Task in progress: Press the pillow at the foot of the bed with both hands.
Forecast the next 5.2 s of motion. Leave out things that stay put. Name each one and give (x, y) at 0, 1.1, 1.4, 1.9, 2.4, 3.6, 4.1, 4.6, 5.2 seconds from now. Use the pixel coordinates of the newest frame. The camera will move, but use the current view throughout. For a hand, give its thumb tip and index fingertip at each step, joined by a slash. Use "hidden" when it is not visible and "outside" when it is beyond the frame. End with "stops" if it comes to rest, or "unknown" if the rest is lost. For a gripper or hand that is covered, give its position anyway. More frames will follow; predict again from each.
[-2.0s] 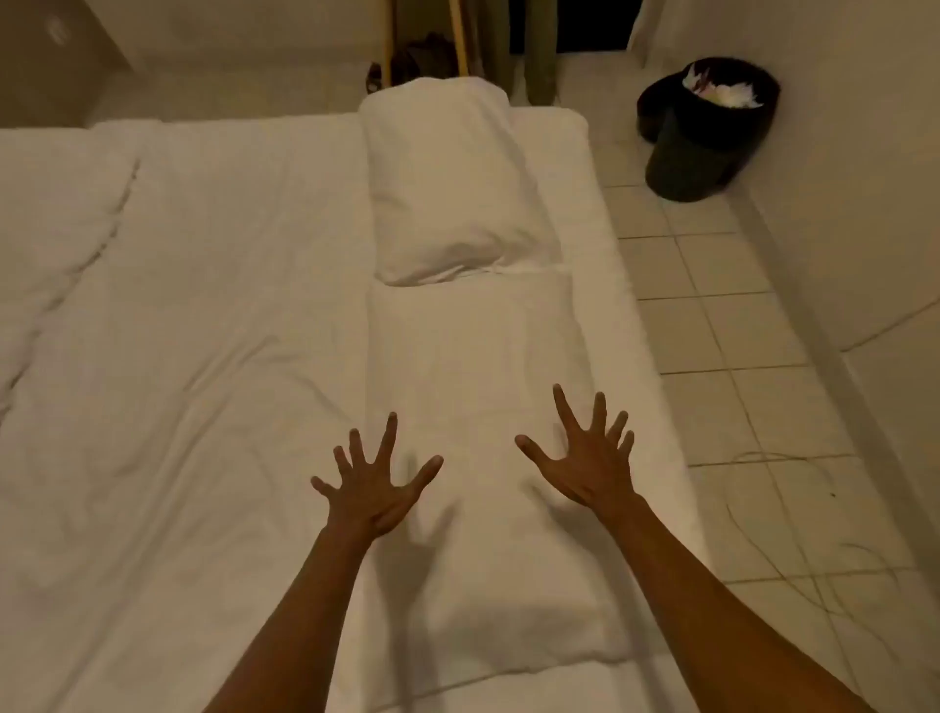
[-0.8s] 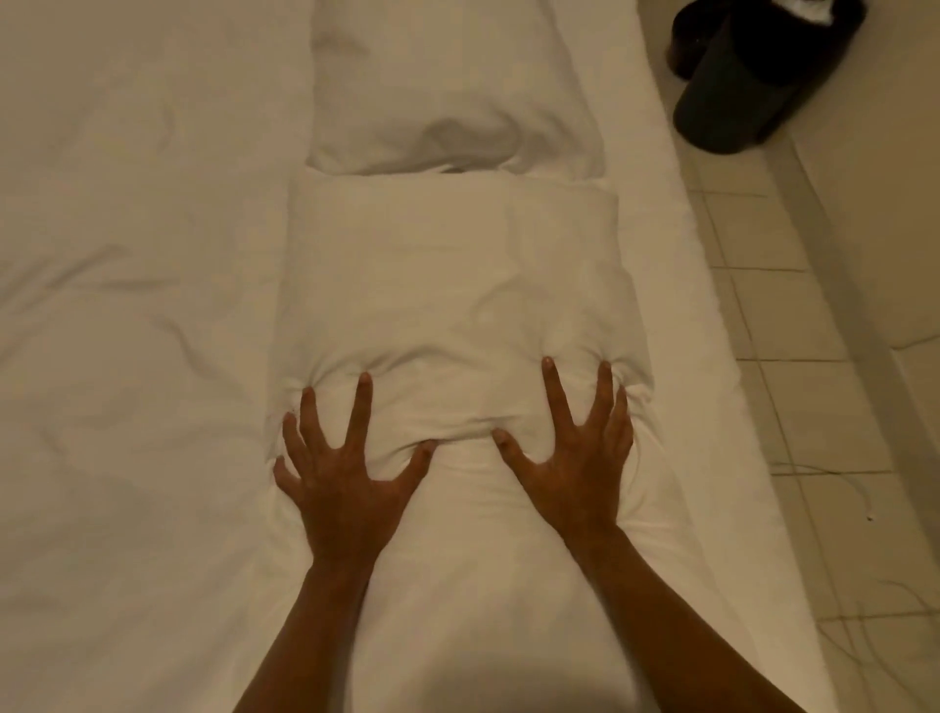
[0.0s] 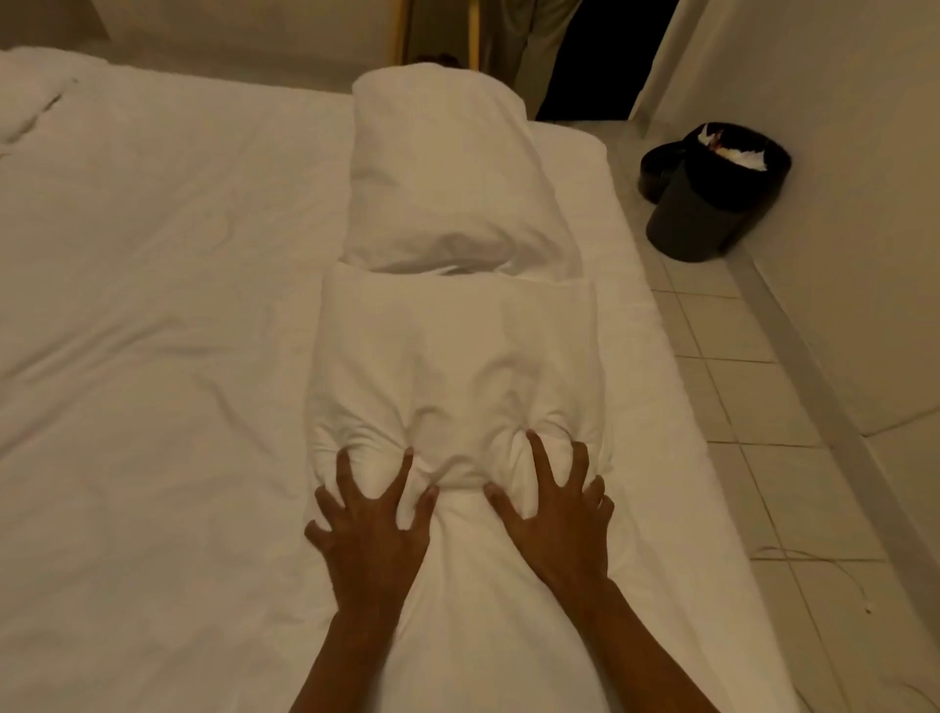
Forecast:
white pillow: (463, 500) (476, 560) (462, 580) (459, 569) (470, 561) (445, 684) outside (459, 668) (457, 658)
left hand: (435, 490)/(410, 454) (420, 535)/(412, 489) (422, 556)/(375, 497) (423, 547)/(400, 503) (419, 529)/(414, 493) (320, 650)/(330, 580) (414, 667)/(357, 589) (430, 639)/(381, 572) (395, 655)/(397, 602)
right hand: (490, 483)/(535, 431) (537, 510)/(529, 456) (498, 557)/(537, 473) (495, 545)/(514, 481) (527, 513)/(515, 465) (578, 605)/(523, 505) (499, 699)/(548, 588) (470, 674)/(541, 552) (485, 643)/(532, 589)

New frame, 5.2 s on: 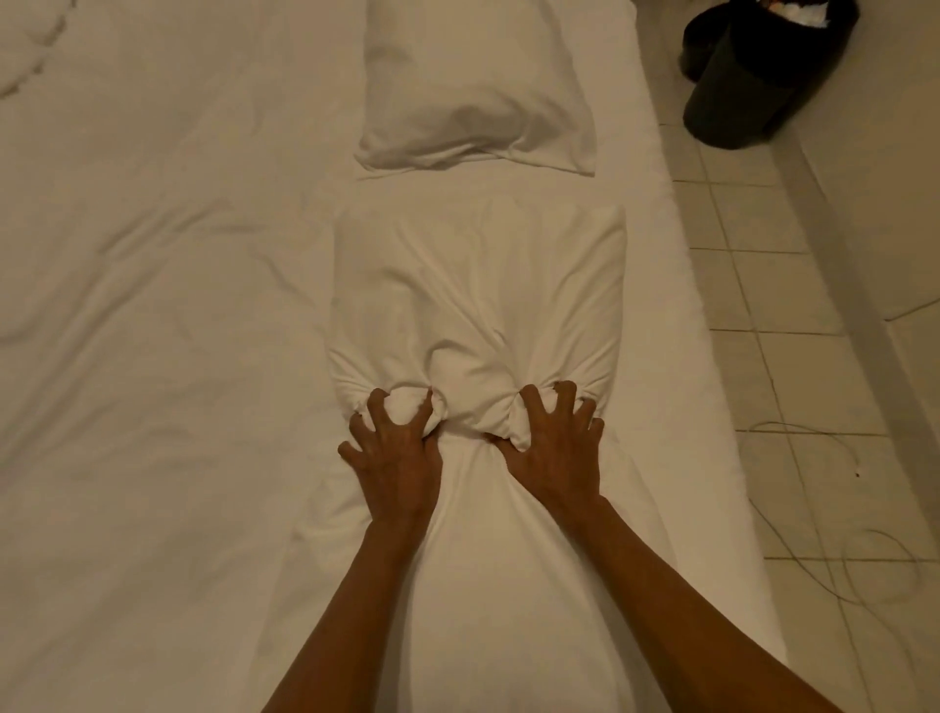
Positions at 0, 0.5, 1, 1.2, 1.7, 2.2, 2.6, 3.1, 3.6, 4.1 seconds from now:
white pillow: (473, 448) (478, 441) (471, 453) (472, 449) (473, 446) (453, 450) (349, 627) outside outside outside
left hand: (426, 440)/(425, 405) (426, 429)/(427, 397) (436, 434)/(427, 412) (439, 425)/(411, 419) (423, 417)/(403, 420) (371, 404)/(351, 403) outside unknown
right hand: (493, 435)/(531, 400) (535, 422)/(541, 395) (483, 438)/(540, 415) (492, 420)/(537, 417) (501, 409)/(532, 411) (503, 395)/(531, 400) outside/(436, 648) unknown

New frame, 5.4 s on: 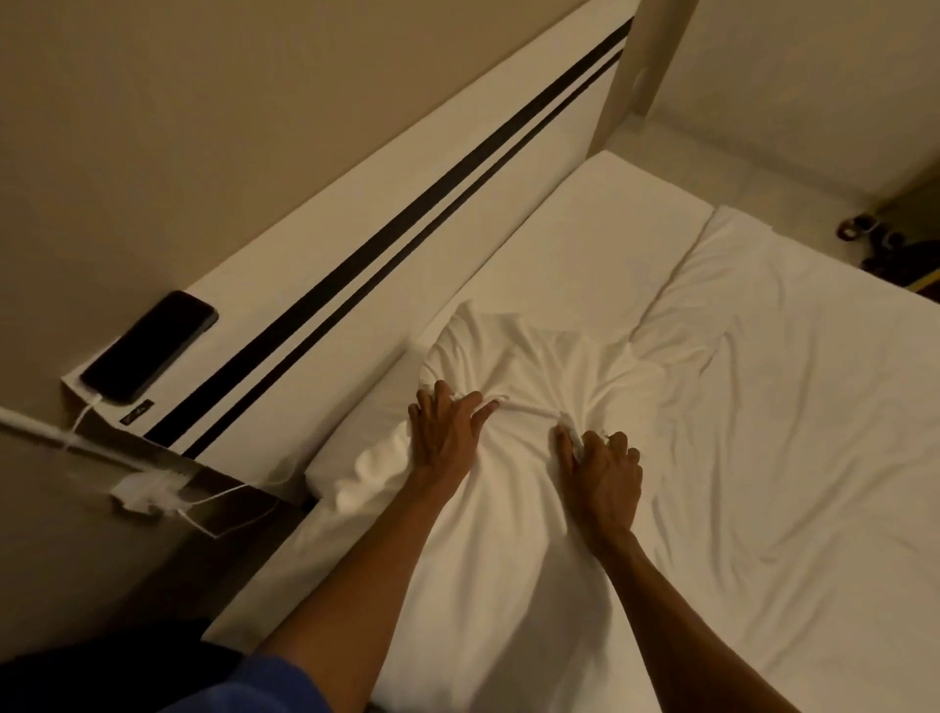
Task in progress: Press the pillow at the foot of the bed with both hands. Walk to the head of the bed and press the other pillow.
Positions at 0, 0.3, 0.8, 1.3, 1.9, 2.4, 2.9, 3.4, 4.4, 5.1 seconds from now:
white pillow: (507, 470) (491, 411) (473, 395) stops
left hand: (492, 407)/(475, 411) (475, 331)/(464, 334) (452, 384)/(444, 361) (442, 414)/(435, 386) (540, 527)/(509, 476) outside/(725, 607) outside outside unknown
right hand: (564, 435)/(582, 465) (536, 353)/(552, 383) (487, 400)/(512, 387) (471, 439)/(493, 414) (600, 523)/(633, 497) outside outside unknown

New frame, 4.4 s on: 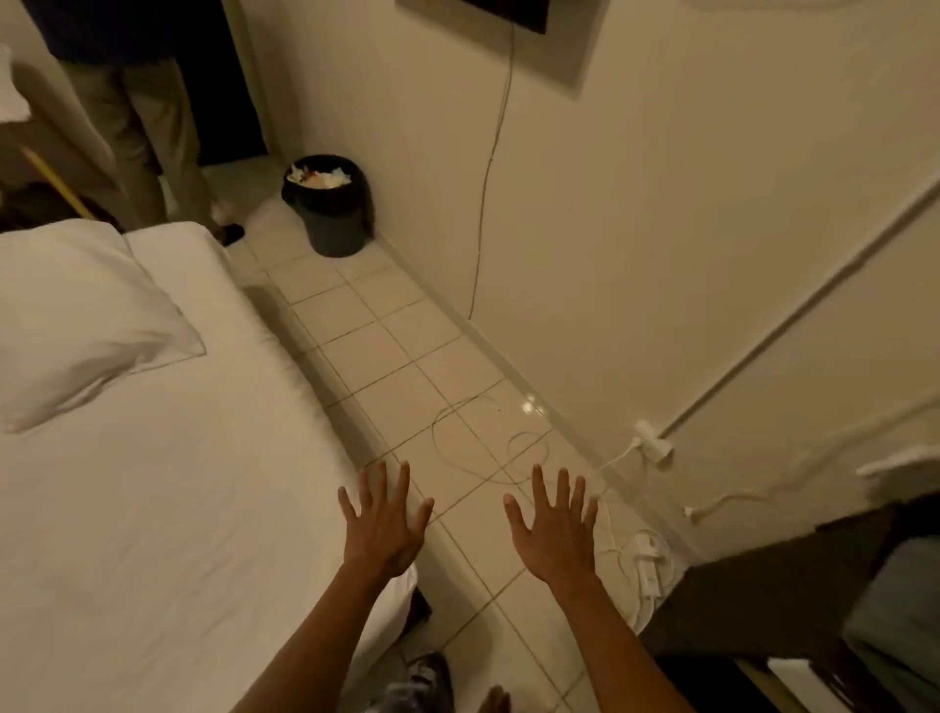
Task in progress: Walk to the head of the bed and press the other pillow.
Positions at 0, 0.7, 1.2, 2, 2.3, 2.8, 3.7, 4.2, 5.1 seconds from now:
left hand: (430, 499)/(402, 459) (391, 310)/(364, 302) (329, 218)/(298, 229) (194, 159)/(171, 181) (164, 143)/(142, 168) (87, 127)/(72, 167) (47, 147)/(57, 166) (43, 182)/(61, 194) (68, 300)/(110, 318)
right hand: (512, 496)/(542, 463) (441, 290)/(451, 275) (359, 204)/(361, 198) (220, 128)/(224, 138) (185, 128)/(180, 124) (91, 113)/(78, 122) outside outside (72, 302)/(60, 340)

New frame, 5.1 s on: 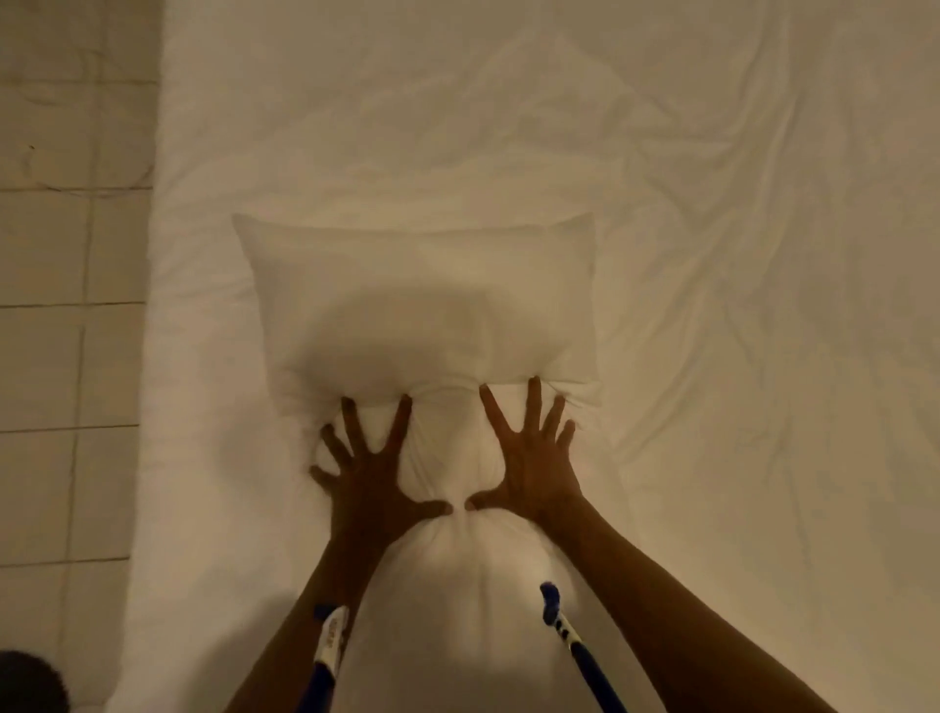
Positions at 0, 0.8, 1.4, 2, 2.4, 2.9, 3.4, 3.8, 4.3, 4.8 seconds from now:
white pillow: (448, 456) (462, 471) outside outside outside outside outside outside outside outside
left hand: (462, 503)/(396, 399) (430, 530)/(420, 464) outside outside outside unknown
right hand: (460, 507)/(493, 388) (475, 495)/(512, 439) outside/(913, 651) outside outside unknown

